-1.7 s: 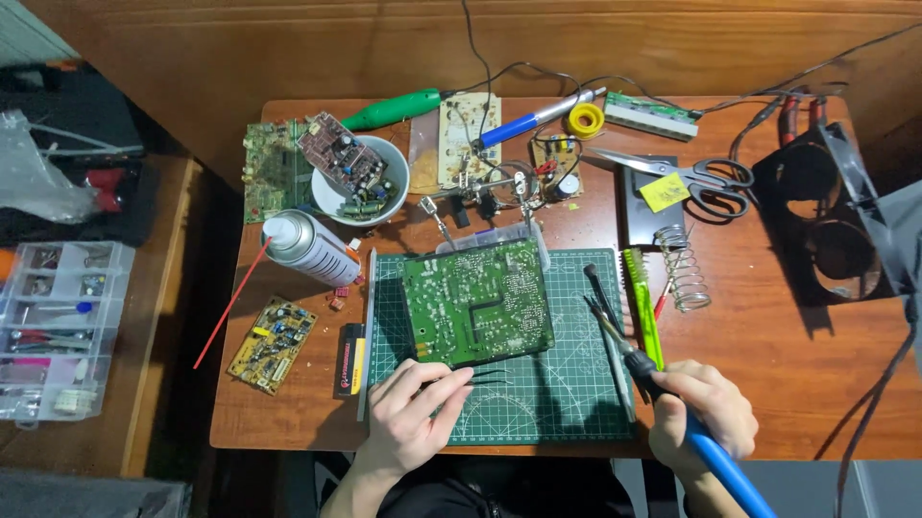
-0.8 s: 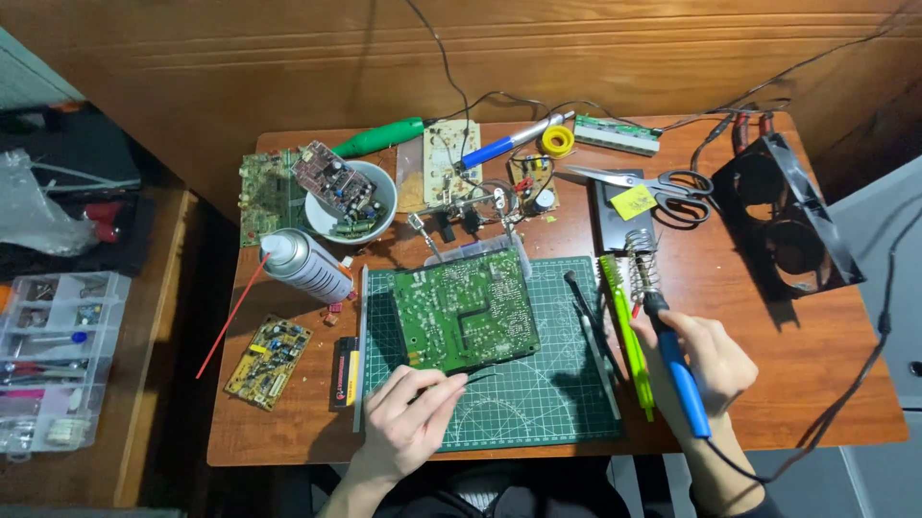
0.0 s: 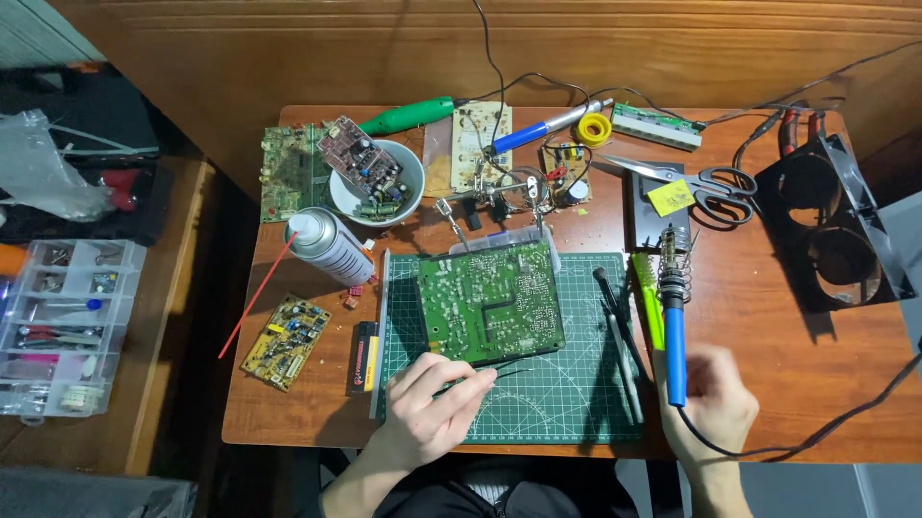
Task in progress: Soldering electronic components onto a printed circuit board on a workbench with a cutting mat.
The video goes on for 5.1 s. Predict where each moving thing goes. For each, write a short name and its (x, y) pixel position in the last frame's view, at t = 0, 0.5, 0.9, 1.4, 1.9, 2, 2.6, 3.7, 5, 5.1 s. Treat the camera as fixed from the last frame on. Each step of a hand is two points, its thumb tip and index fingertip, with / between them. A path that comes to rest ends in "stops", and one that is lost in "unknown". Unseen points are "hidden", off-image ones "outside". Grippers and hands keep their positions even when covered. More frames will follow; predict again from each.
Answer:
black curved tweezers: (475, 374) (483, 382) (491, 388) (488, 388) (494, 386) (496, 383) (492, 380) (492, 393) stops
left hand: (488, 379)/(491, 372) (482, 387)/(493, 388) (473, 388)/(497, 392) (493, 384)/(508, 380) (475, 383)/(508, 386) (471, 384)/(509, 384) (480, 379)/(503, 372) (519, 401)/(506, 396) (520, 400)/(501, 400) (521, 403)/(499, 401)
right hand: (663, 360)/(676, 361) (547, 382)/(541, 364) (544, 389)/(541, 391) (547, 387)/(538, 388) (561, 383)/(542, 383) (556, 378)/(544, 379) (585, 390)/(578, 408) (528, 397)/(535, 397) (534, 397)/(530, 391) (537, 397)/(532, 395)

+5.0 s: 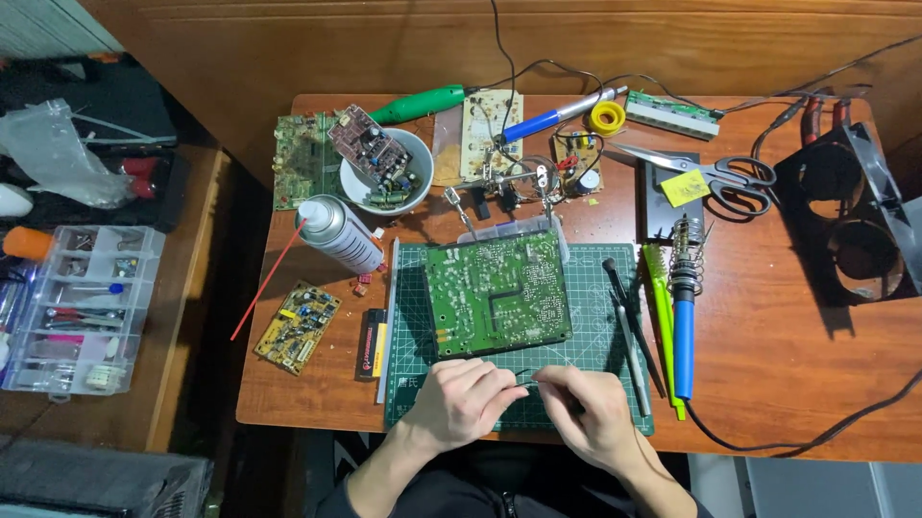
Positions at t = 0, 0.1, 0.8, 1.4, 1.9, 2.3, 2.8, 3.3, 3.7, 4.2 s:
left hand: (527, 389)/(508, 388) (528, 391)/(506, 389) (521, 397)/(505, 391) (514, 381)/(502, 383) (524, 392)/(511, 387) (521, 390)/(509, 386) (520, 387)/(507, 385) (501, 375)/(510, 377) (511, 385)/(520, 384) (508, 385)/(520, 381)
right hand: (541, 386)/(537, 380) (544, 386)/(539, 384) (566, 370)/(558, 379) (587, 357)/(586, 363) (543, 386)/(543, 384) (578, 384)/(554, 384) (564, 370)/(561, 370) (570, 370)/(569, 355) (552, 382)/(542, 370) (561, 377)/(549, 364)

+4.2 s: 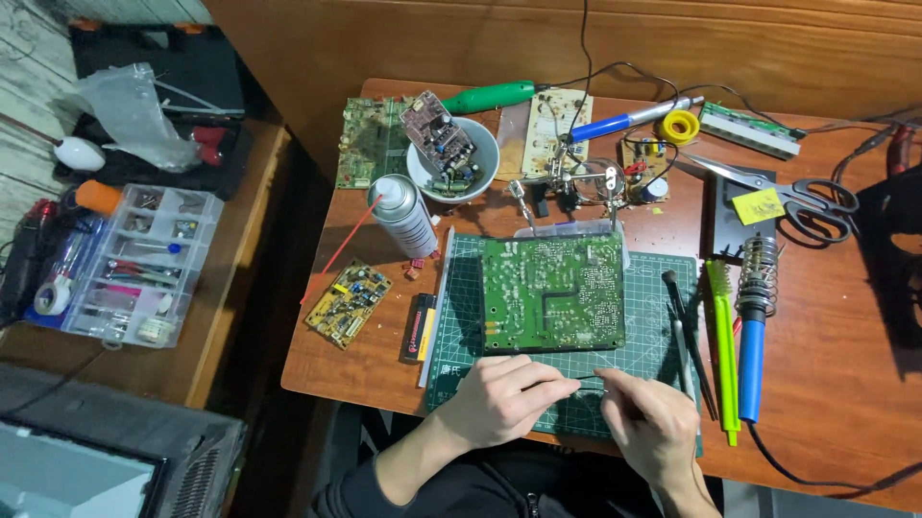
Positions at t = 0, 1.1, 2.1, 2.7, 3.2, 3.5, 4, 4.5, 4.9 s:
black curved tweezers: (555, 383) (562, 376) (559, 376) (456, 325) stops
translucent hot glue stick: (436, 305) (436, 305) (436, 305) (436, 305) (436, 305) (436, 305) (440, 297) (442, 305) (476, 381)
left hand: (560, 386)/(574, 383) (563, 387)/(574, 380) (548, 376)/(572, 381) (462, 333)/(456, 326) (462, 328)/(461, 320) (455, 333)/(465, 326) (447, 303)/(426, 298) (442, 297)/(434, 302) (476, 379)/(469, 386)
right hand: (610, 385)/(600, 371) (609, 390)/(604, 388) (608, 379)/(608, 379) (626, 372)/(614, 369) (624, 376)/(616, 375) (623, 378)/(615, 375) (616, 380)/(609, 381) (626, 385)/(617, 392) (658, 374)/(671, 360)

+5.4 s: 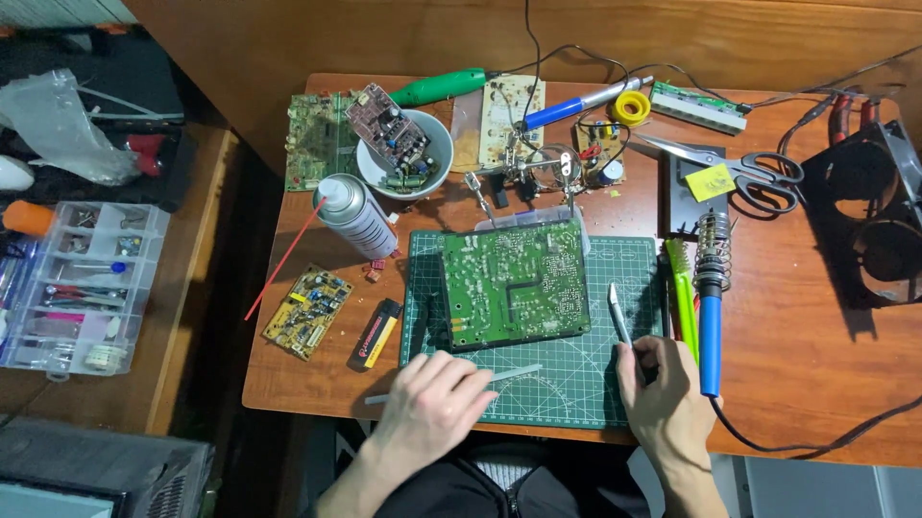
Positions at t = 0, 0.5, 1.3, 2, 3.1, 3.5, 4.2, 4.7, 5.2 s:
silver craft knife: (625, 340) (615, 370) (601, 433) (581, 436) (579, 434) (576, 427) (601, 441) (631, 394) (622, 389)
left hand: (493, 392)/(488, 375) (519, 372)/(508, 372) (520, 370)/(510, 373) (518, 368)/(515, 376) (520, 369)/(520, 375) (521, 369)/(524, 372) (526, 372)/(523, 368) stops
right hand: (621, 348)/(640, 348) (609, 366)/(620, 359) (584, 404)/(576, 384) (558, 406)/(567, 418) (561, 398)/(574, 429) (559, 397)/(573, 422) (580, 406)/(586, 423) (612, 367)/(622, 362) (609, 365)/(617, 363)

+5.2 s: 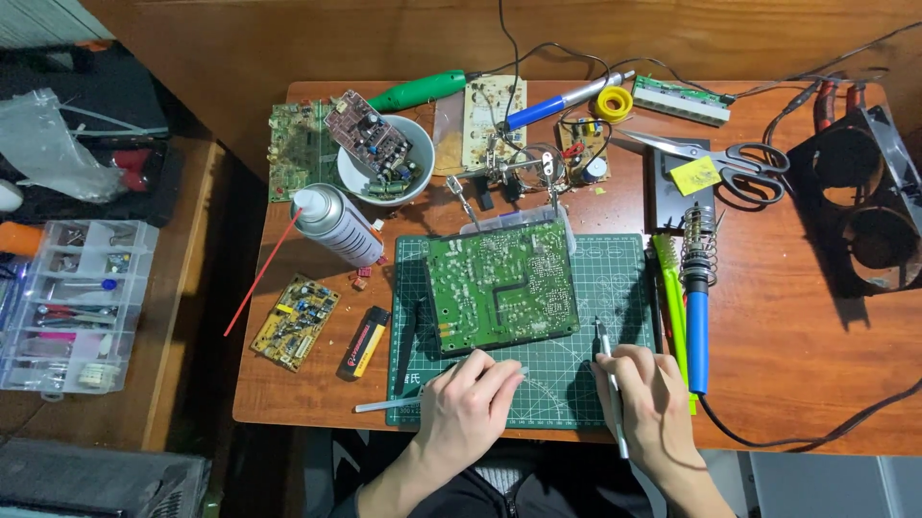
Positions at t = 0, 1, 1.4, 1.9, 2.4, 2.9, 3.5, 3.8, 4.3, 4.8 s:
silver craft knife: (612, 388) (609, 380) (611, 386) (615, 395) (613, 410) (572, 424) (575, 425) (573, 428) (552, 434) (554, 434)
right hand: (599, 364)/(607, 362) (569, 380)/(584, 341) (591, 378)/(586, 339) (610, 383)/(601, 380) (599, 398)/(598, 366) (555, 407)/(548, 393) (552, 406)/(565, 412) (550, 407)/(562, 414) (536, 411)/(545, 418) (538, 411)/(546, 423)

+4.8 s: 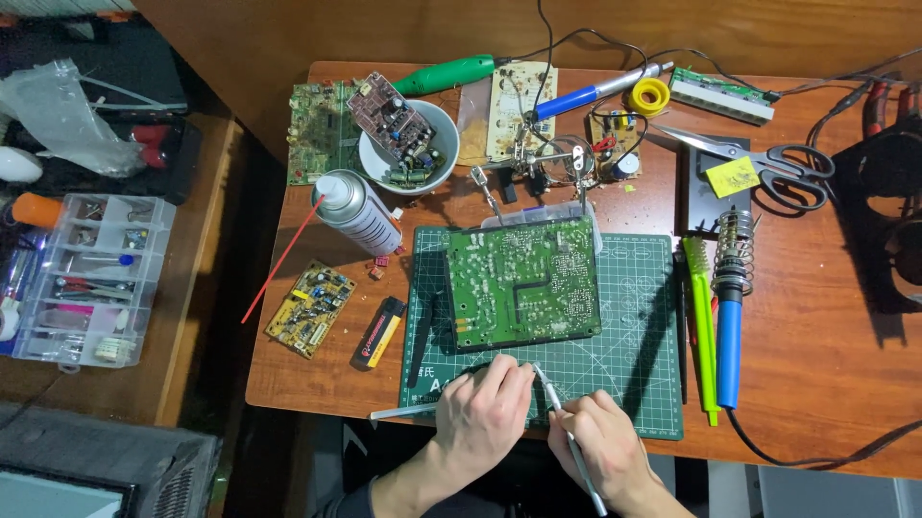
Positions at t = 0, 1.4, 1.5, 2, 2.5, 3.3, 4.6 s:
silver craft knife: (571, 439) (569, 438) (568, 437) (573, 431) (612, 419) (598, 443) (569, 440)
right hand: (555, 414)/(563, 426) (554, 408)/(563, 424) (554, 406)/(566, 427) (558, 407)/(567, 415) (582, 406)/(595, 391) (577, 413)/(582, 414) (553, 412)/(563, 426)

